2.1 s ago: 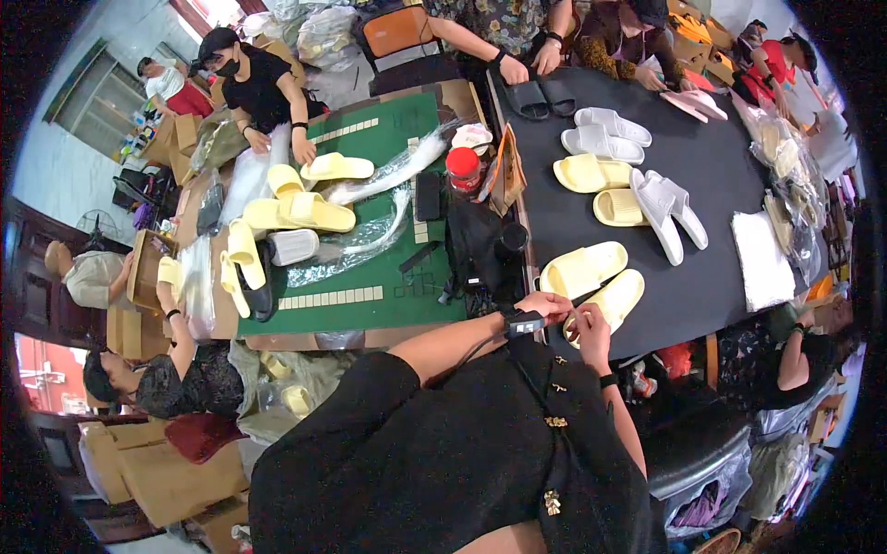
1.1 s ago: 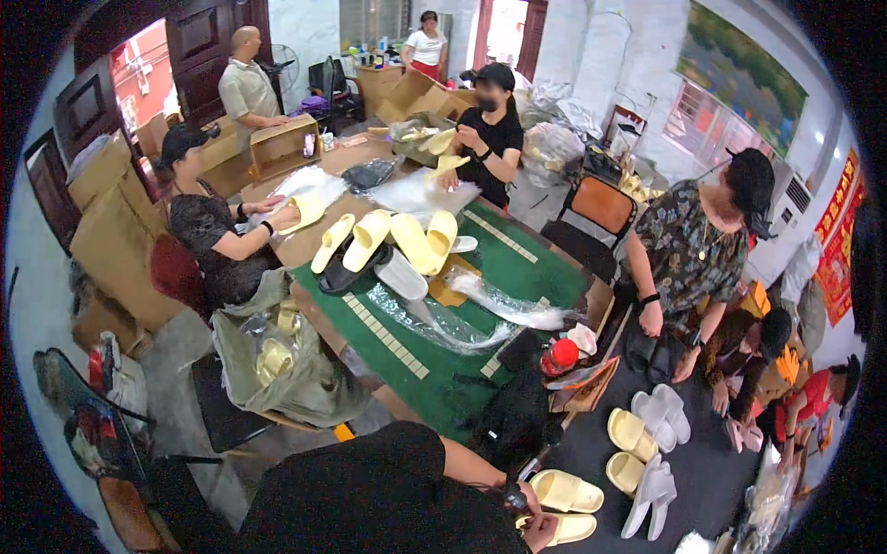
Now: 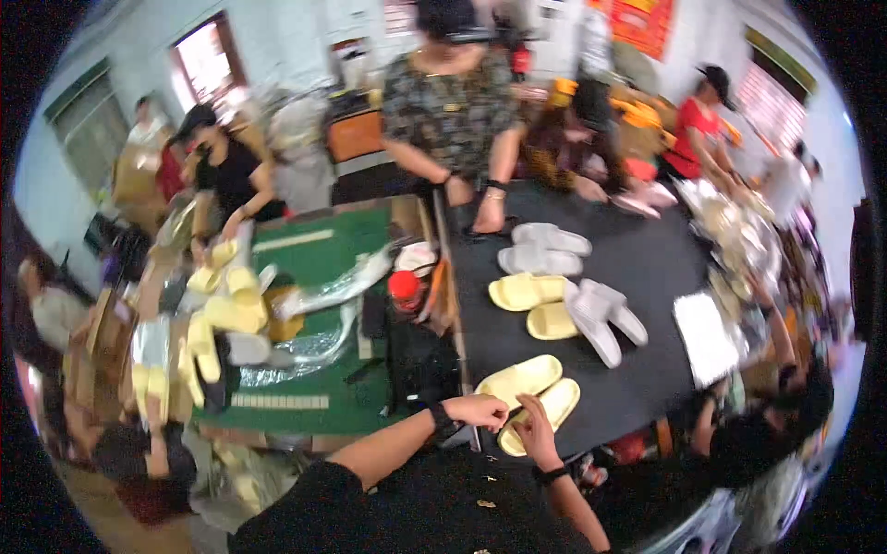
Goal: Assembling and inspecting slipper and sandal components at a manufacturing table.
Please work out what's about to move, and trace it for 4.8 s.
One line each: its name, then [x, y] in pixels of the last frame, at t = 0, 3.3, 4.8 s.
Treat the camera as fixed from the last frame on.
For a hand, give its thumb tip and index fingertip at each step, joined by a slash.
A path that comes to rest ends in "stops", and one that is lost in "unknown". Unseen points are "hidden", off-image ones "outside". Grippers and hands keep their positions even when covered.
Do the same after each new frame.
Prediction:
pair of yellow slippers: [531, 399] [222, 382] [274, 367]
left hand: [502, 424]/[498, 425] [241, 379]/[227, 377] [360, 413]/[362, 406]
right hand: [516, 426]/[519, 403] [592, 405]/[578, 410] [610, 316]/[602, 321]

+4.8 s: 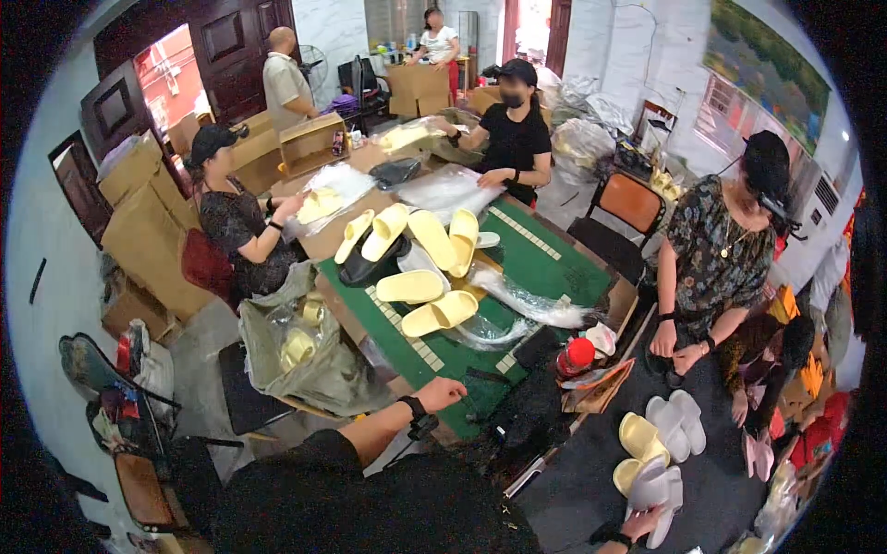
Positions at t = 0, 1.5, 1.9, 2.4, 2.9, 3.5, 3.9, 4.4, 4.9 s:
pair of light grey slippers: [656, 499] [577, 516] [563, 511] [572, 515] stops
left hand: [456, 396]/[462, 393] [577, 481]/[608, 476] [548, 476]/[569, 468] [565, 520]/[582, 517] [574, 500]/[564, 504] [538, 540]/[531, 539] [564, 511]/[553, 513] [578, 489]/[588, 487] [548, 477]/[554, 479]
right hand: [662, 505]/[653, 503] outside outside [584, 528]/[570, 534] [584, 520]/[572, 522] [586, 520]/[572, 522] [577, 530]/[568, 526] [605, 546]/[608, 541] [627, 549]/[626, 545]

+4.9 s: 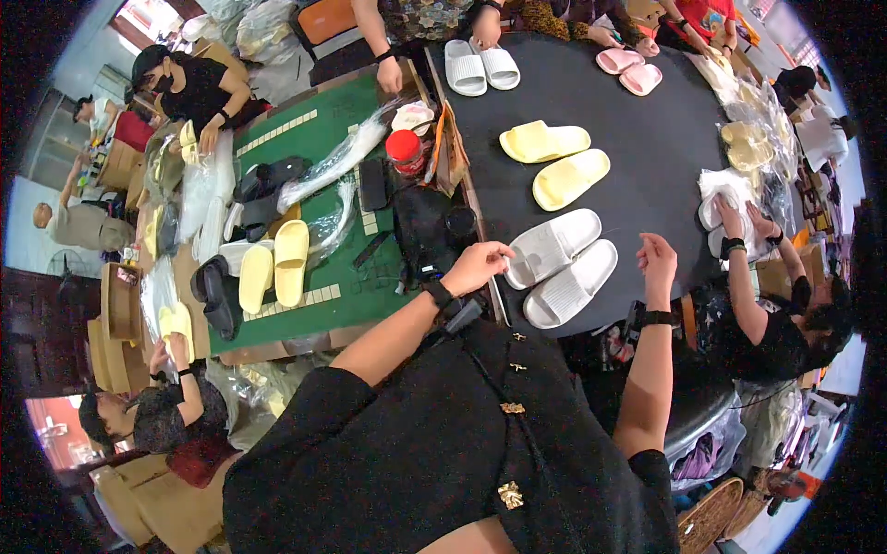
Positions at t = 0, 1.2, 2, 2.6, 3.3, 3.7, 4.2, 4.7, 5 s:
left hand: [504, 262]/[511, 257] [493, 275]/[501, 271] [521, 269]/[517, 264] [524, 288]/[520, 294] [527, 299]/[524, 298] [528, 303]/[527, 299] [527, 311]/[530, 309] [534, 315]/[533, 318] [538, 306]/[537, 304]
right hand: [647, 239]/[641, 236] [619, 250]/[614, 250] [584, 272]/[580, 276] [575, 277]/[570, 280] [581, 268]/[580, 277] [579, 270]/[576, 277] [571, 273]/[570, 279] [573, 267]/[571, 275] [579, 269]/[579, 267]

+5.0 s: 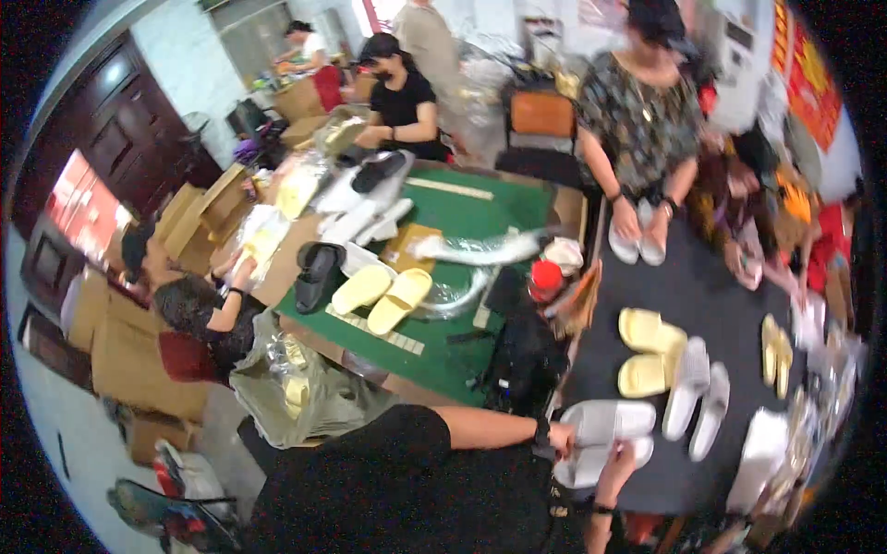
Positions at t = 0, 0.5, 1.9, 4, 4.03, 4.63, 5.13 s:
left hand: [565, 460]/[565, 458] [580, 443]/[578, 444] [591, 445]/[592, 447] [570, 442]/[569, 446] stops
right hand: [616, 449]/[618, 447] [590, 434]/[592, 429] [595, 450]/[596, 447] [578, 442]/[578, 444] [577, 444]/[577, 446] [572, 448]/[573, 449] [573, 452]/[575, 452]

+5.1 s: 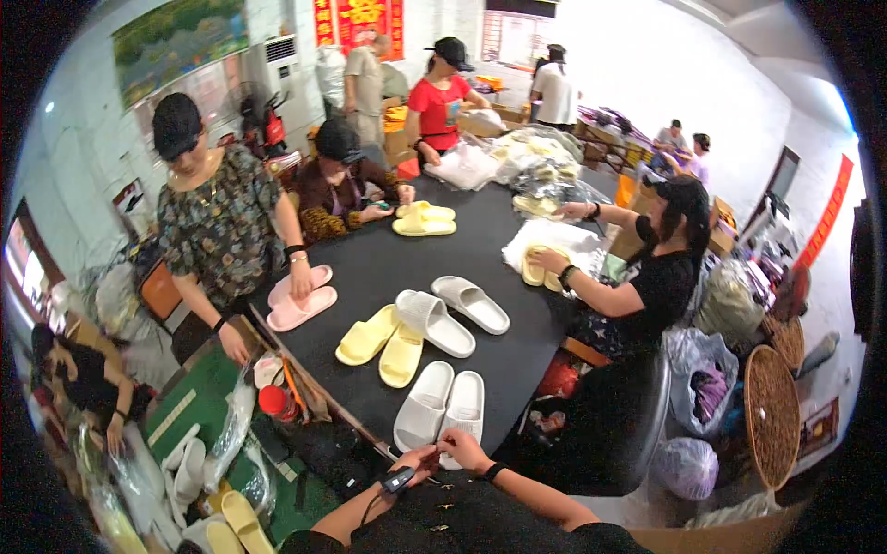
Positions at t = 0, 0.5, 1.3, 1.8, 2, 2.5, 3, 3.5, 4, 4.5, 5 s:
pair of light grey slippers: [442, 411] [442, 411] [442, 411] [442, 411] [442, 411] [446, 412] [452, 411] [474, 427] [297, 462] outside outside
pair of yellow slippers: [543, 266] [543, 266] [543, 266] [543, 266] [543, 266] [543, 266] [543, 266] [543, 266] [543, 266] [543, 266] [446, 324]
left hand: [435, 447]/[437, 452] [439, 444]/[441, 449] [430, 437]/[435, 442] [447, 444]/[441, 450] [453, 452]/[447, 458] [454, 440]/[449, 443] [455, 435]/[457, 416] [467, 437]/[463, 419] [302, 484]/[287, 480] outside [306, 502]/[301, 496]
right hand: [442, 444]/[444, 442] [443, 440]/[446, 440] [448, 438]/[449, 437] [448, 436]/[447, 437] [468, 424]/[465, 403] [511, 436]/[499, 450] [540, 426]/[533, 441] [577, 406]/[569, 412] [503, 380]/[501, 381] [477, 373]/[476, 373] [465, 309]/[466, 309]

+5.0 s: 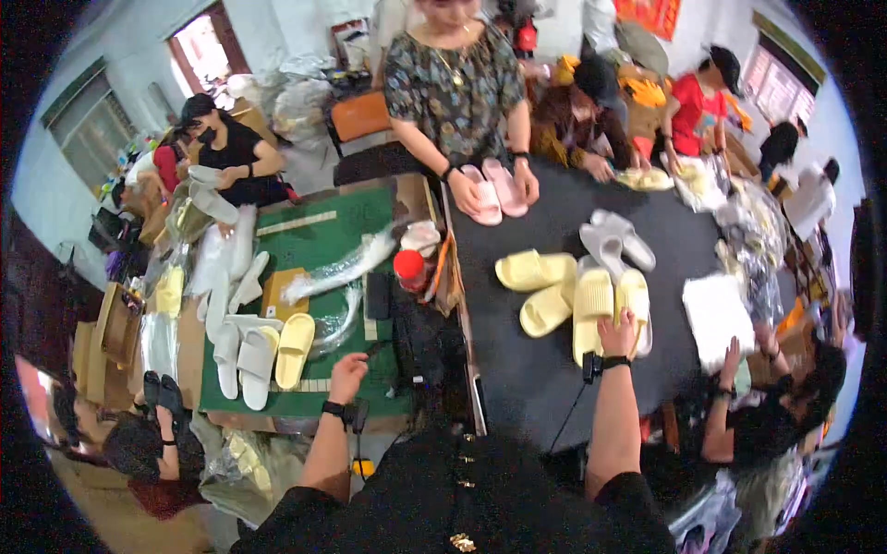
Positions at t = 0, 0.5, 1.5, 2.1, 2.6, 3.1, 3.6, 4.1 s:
pair of yellow slippers: [610, 313] [577, 340] [539, 388] stops
left hand: [363, 366]/[364, 358] [382, 368]/[383, 362] [472, 380]/[477, 375] [455, 386]/[458, 382] [454, 389]/[457, 384] [459, 393]/[462, 388] [458, 396]/[461, 390] [468, 390]/[470, 386]
right hand: [624, 309]/[624, 309] [589, 340]/[588, 341] [614, 383]/[612, 386] [621, 366]/[621, 367] [613, 361]/[613, 363] [615, 362]/[614, 361] [598, 367]/[598, 367] [590, 382]/[589, 382]

